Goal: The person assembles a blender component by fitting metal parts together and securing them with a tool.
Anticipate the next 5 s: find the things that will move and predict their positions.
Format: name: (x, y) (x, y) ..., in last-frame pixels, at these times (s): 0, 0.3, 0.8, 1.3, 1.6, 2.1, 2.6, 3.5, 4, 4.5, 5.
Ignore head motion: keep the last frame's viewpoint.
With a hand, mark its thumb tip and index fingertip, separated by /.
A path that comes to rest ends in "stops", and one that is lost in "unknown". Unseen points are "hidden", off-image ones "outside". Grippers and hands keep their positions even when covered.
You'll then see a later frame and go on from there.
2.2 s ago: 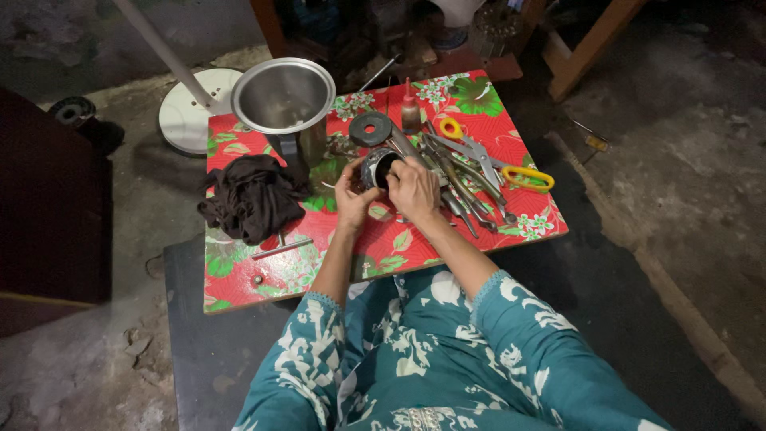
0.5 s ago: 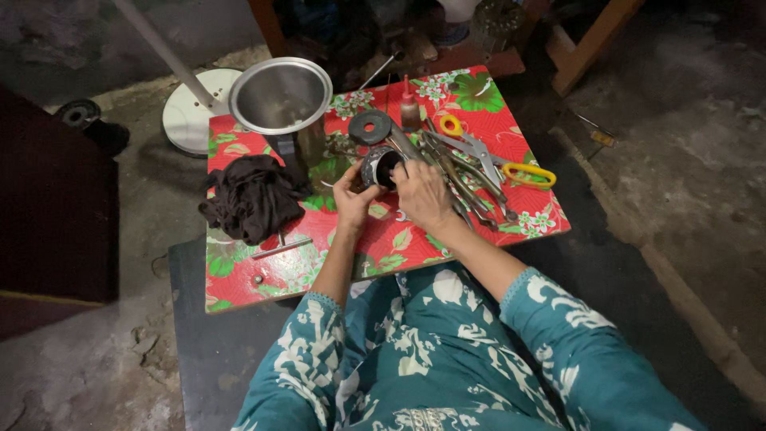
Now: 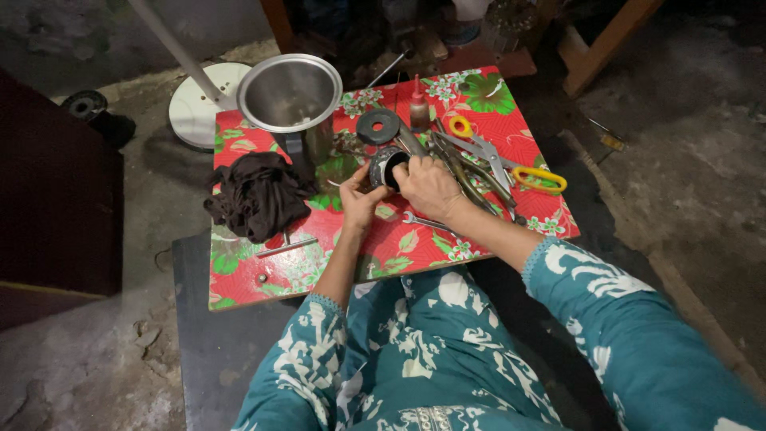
steel blender jar with black handle: (293, 110) (293, 110) (293, 110) (293, 110) (293, 110) (293, 110) (293, 110) (293, 110) (290, 107) (336, 129) (389, 102)
left hand: (388, 189)/(380, 163) (389, 190)/(380, 162) (388, 185)/(380, 161) (389, 187)/(380, 162) (389, 186)/(380, 161) (394, 186)/(384, 162) (392, 185)/(384, 163) (393, 196)/(389, 181) (380, 187)/(376, 174) (388, 187)/(382, 169) (370, 182)/(354, 165)
right hand: (408, 181)/(410, 173) (397, 169)/(405, 177) (400, 182)/(407, 172) (406, 185)/(406, 171) (404, 184)/(403, 179) (405, 163)/(406, 176) (407, 181)/(402, 165) (296, 176)/(320, 158) (314, 169)/(325, 158) (374, 181)/(379, 159) (400, 171)/(412, 159)

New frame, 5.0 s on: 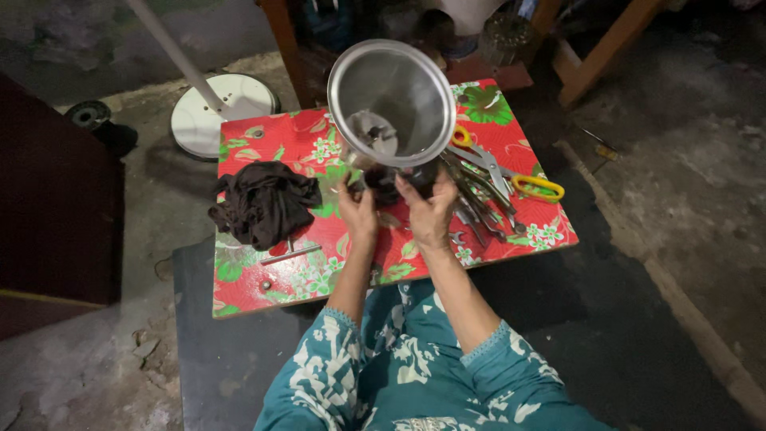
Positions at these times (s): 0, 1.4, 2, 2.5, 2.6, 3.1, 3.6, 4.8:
steel blender jar with black handle: (388, 115) (411, 142) (418, 139) (414, 139) (414, 140) (412, 146) (412, 153) (413, 155)
round black and silver blender base: (378, 186) (367, 181) (370, 181) (368, 182) (367, 181) (360, 180) stops
left hand: (369, 191)/(353, 174) (357, 176)/(346, 164) stops
right hand: (398, 180)/(410, 169) (393, 203)/(411, 193) (395, 198)/(416, 183) (391, 201)/(411, 193) (390, 202)/(410, 196) (388, 209)/(407, 203) (396, 209)/(415, 210) (398, 218)/(415, 209)

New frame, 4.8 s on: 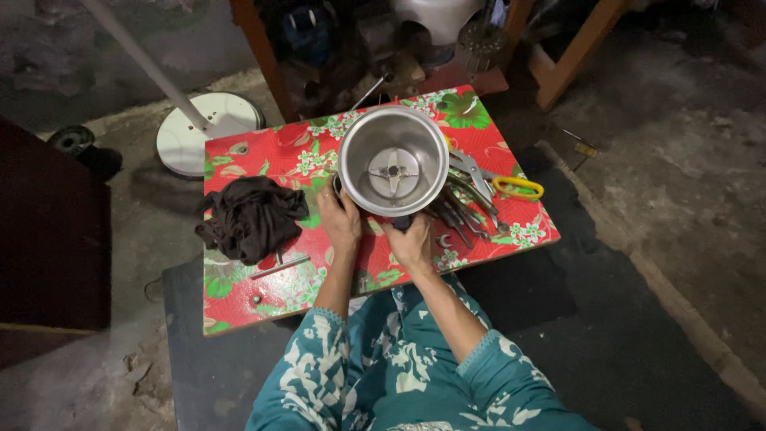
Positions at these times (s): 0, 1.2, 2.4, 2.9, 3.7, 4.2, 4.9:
steel blender jar with black handle: (394, 163) (414, 159) (578, 138) (701, 415) (669, 395) stops
left hand: (343, 190)/(332, 176) (346, 190)/(333, 178) (344, 191)/(332, 178) (342, 188)/(331, 177) (344, 195)/(333, 184) (339, 196)/(334, 186) (326, 184)/(343, 179)
right hand: (385, 224)/(401, 215) (398, 212)/(404, 212) (527, 191)/(548, 190) (640, 379)/(653, 390) (364, 201)/(361, 192) (359, 200)/(364, 191) (352, 204)/(356, 200)

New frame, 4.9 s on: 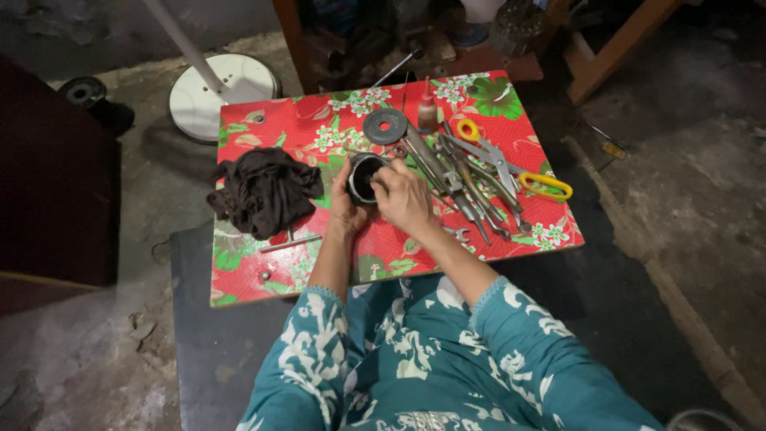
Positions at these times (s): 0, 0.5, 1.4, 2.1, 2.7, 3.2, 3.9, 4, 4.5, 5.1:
left hand: (347, 160)/(365, 157) (345, 160)/(373, 158) (348, 166)/(370, 155) (344, 167)/(366, 156) (349, 171)/(367, 157) (353, 175)/(372, 162) (345, 169)/(364, 158) stops
right hand: (374, 184)/(378, 181) (381, 182)/(383, 175) (373, 187)/(379, 184) (368, 184)/(375, 183) (370, 187)/(376, 188) (367, 186)/(380, 185) (374, 199)/(372, 185) (376, 201)/(375, 188) (373, 188)/(378, 188) (384, 198)/(383, 169)

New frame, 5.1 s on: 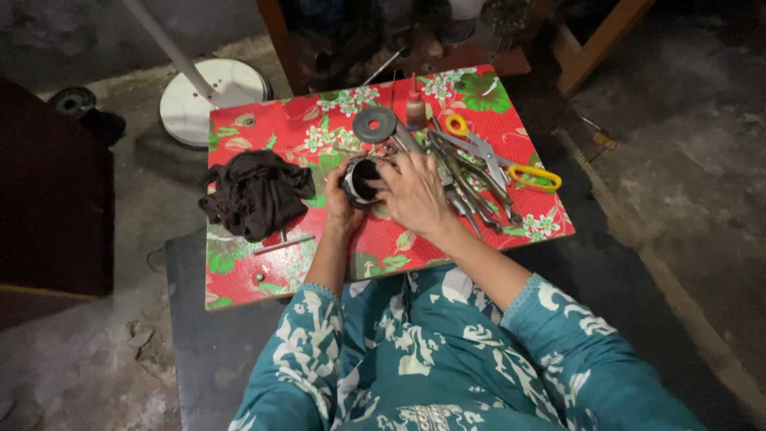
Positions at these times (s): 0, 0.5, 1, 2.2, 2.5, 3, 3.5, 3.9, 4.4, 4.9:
right hand: (380, 194)/(378, 165) (378, 204)/(375, 187) (365, 194)/(370, 192) (371, 175)/(380, 173) (373, 186)/(379, 183) (374, 194)/(370, 185) (371, 184)/(374, 183) (370, 190)/(377, 188) (369, 189)/(375, 183) (369, 182)/(375, 184)

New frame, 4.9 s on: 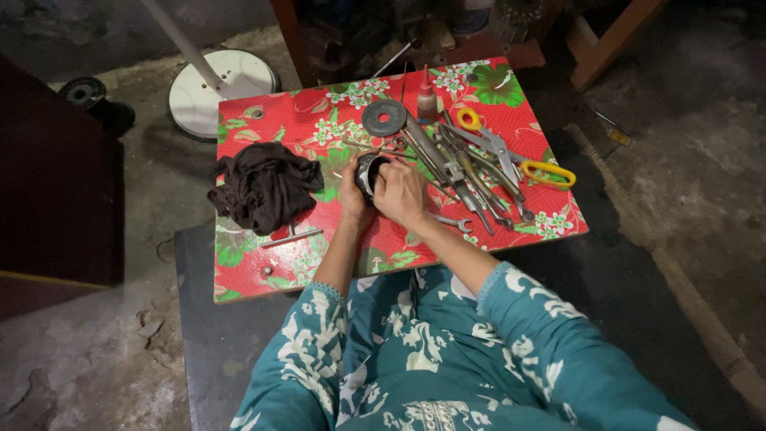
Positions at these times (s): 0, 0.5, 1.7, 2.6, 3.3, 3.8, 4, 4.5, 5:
right hand: (379, 177)/(384, 179) (383, 174)/(385, 187) (386, 188)/(383, 177) (383, 196)/(383, 188) (389, 186)/(388, 183) (383, 180)/(386, 182) (378, 171)/(385, 175) (385, 195)/(390, 175) (387, 190)/(387, 184)

